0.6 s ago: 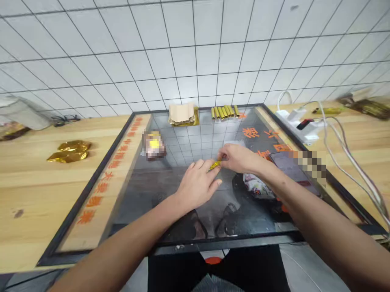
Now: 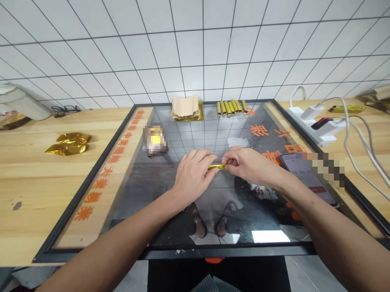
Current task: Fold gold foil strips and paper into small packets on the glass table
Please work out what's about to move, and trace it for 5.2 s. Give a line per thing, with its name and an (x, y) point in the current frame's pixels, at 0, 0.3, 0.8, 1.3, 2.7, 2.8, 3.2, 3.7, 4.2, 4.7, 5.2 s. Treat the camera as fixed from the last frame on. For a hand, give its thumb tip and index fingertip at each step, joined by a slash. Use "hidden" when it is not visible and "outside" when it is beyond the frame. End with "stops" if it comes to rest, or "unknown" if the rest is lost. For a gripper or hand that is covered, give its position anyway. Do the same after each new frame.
gold foil strip: (216, 166) (217, 155) (214, 164) (215, 171) (223, 172) (223, 173) (211, 159) (209, 164) (215, 162) (217, 160) (217, 158)
left hand: (214, 167)/(216, 162) (214, 163)/(211, 173) (213, 165)/(210, 169) (215, 165)/(209, 170) (215, 167)/(210, 172) (214, 168)/(210, 173) (212, 160)/(207, 161) (213, 166)/(213, 170) (211, 163)/(211, 169) (213, 166)/(215, 173) (215, 165)/(214, 174)
right hand: (229, 166)/(226, 169) (217, 158)/(219, 157) (214, 160)/(217, 165) (212, 159)/(216, 166) (214, 161)/(217, 168) (214, 161)/(217, 169) (217, 161)/(221, 169) (215, 164)/(217, 171) (218, 159)/(220, 166) (216, 159)/(219, 162) (212, 159)/(216, 156)

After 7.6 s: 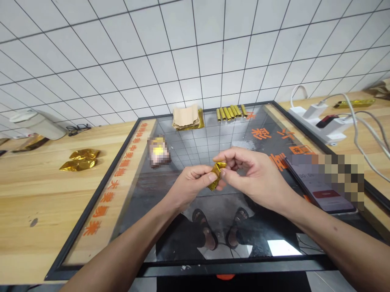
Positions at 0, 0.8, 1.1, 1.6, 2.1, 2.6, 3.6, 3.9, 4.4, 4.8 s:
gold foil strip: (216, 174) (217, 176) (217, 169) (212, 176) (209, 178) (206, 179) (209, 178) stops
left hand: (219, 174)/(222, 183) (218, 173)/(222, 179) (220, 178)/(214, 162) (217, 169)/(217, 172) (216, 167)/(214, 174) (214, 164)/(213, 175) (218, 173)/(213, 183) (220, 174)/(217, 178) (219, 176)/(215, 178) (216, 172)/(213, 179)
right hand: (221, 172)/(215, 165) (223, 168)/(218, 163) (219, 168)/(214, 165) (216, 168)/(214, 164) (214, 168)/(214, 163) (213, 171)/(215, 164) (216, 170)/(220, 173) (216, 167)/(221, 171) (215, 164)/(217, 169) (214, 171)/(219, 173)

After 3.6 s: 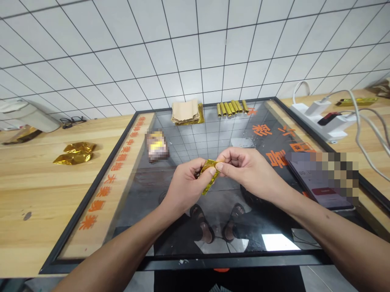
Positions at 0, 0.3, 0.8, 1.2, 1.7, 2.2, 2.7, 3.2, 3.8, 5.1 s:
left hand: (218, 168)/(212, 179) (220, 170)/(217, 174) (218, 171)/(215, 174) (215, 167)/(212, 175) (216, 168)/(213, 173) (216, 172)/(213, 179) (215, 166)/(210, 173) (213, 167)/(209, 171) (205, 172)/(203, 178) (197, 175)/(196, 183)
right hand: (216, 165)/(220, 169) (216, 162)/(221, 166) (215, 159)/(217, 165) (214, 166)/(219, 169) (214, 167)/(219, 170) (215, 167)/(220, 171) (220, 163)/(218, 157) (220, 174)/(211, 171) (222, 175)/(223, 178) (220, 178)/(221, 181)

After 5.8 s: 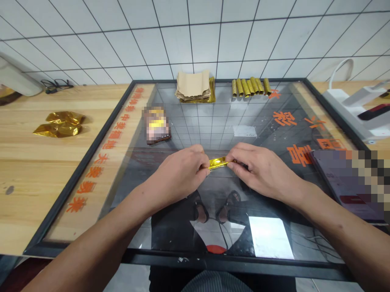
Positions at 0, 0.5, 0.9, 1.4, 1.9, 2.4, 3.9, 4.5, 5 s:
left hand: (203, 167)/(203, 176) (202, 166)/(203, 174) (200, 164)/(200, 172) (199, 166)/(197, 174) (198, 164)/(197, 172) (199, 162)/(197, 171) (211, 178)/(220, 163) (223, 182)/(222, 167) (225, 183)/(223, 167)
right hand: (232, 164)/(229, 167) (230, 159)/(226, 166) (229, 157)/(227, 165) (230, 159)/(230, 166) (228, 159)/(230, 165) (228, 160)/(230, 165) (229, 160)/(232, 158) (234, 154)/(236, 157) (232, 152)/(236, 155)

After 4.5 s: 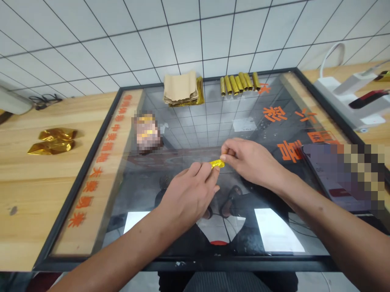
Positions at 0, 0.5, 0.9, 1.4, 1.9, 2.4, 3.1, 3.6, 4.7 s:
gold foil strip: (214, 164) (211, 166) (212, 165) (207, 165) (210, 166) (207, 166) (205, 167) (207, 167) (219, 162)
left hand: (216, 185)/(215, 169) (217, 186)/(216, 169) (217, 186)/(218, 172) (216, 185)/(217, 170) (202, 191)/(204, 172) (193, 191)/(199, 175) (192, 194)/(196, 176) (199, 193)/(201, 179) (213, 170)/(211, 170)

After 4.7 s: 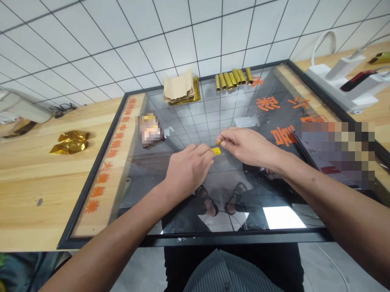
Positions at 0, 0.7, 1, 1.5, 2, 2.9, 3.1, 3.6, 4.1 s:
gold foil strip: (215, 151) (210, 141) (208, 141) (208, 140) (208, 143) (203, 143) (206, 146) (206, 152) (206, 154)
left hand: (209, 158)/(208, 159) (201, 142)/(207, 146) (201, 141)/(207, 145) (203, 146)/(209, 145) (205, 148)/(210, 147) (208, 147)/(206, 145) (207, 150)/(207, 144) (201, 149)/(201, 152) (197, 152)/(201, 154)
right hand: (225, 143)/(220, 146) (210, 145)/(212, 148) (208, 143)/(212, 144) (209, 145)/(213, 144) (213, 143)/(213, 146) (214, 147)/(209, 149) (215, 145)/(213, 148) (214, 149)/(211, 152) (213, 150)/(210, 153)

